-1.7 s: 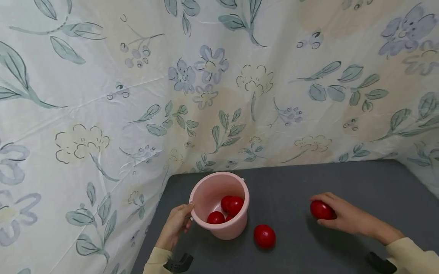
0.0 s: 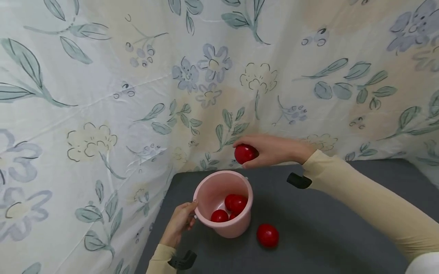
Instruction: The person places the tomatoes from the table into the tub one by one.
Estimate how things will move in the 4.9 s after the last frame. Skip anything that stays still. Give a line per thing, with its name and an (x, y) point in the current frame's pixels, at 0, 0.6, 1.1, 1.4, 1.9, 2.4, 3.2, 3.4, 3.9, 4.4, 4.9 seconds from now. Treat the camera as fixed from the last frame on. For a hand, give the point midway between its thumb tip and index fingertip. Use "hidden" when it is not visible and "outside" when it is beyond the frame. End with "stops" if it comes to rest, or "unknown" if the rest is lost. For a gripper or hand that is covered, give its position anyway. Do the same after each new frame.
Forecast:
red tomato: (246, 155) (226, 178) (228, 207) (228, 207) (227, 208) (227, 211) (227, 216) stops
right hand: (240, 158) (220, 182) (224, 212) (225, 213) (225, 214) (222, 220) (213, 190) (221, 177) (251, 175) (266, 217) (266, 237)

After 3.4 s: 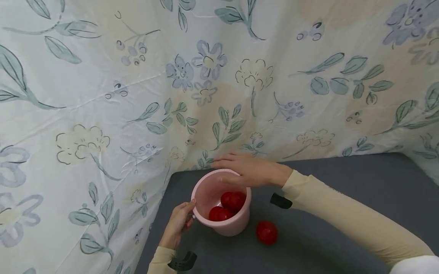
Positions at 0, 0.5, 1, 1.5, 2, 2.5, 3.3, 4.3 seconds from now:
red tomato: (267, 232) (267, 232) (267, 232) (268, 232) (268, 233) (272, 227) (280, 165) (245, 155)
right hand: (218, 176) (248, 174) (264, 215) (265, 235) (262, 237) (268, 230) (275, 169) (240, 157)

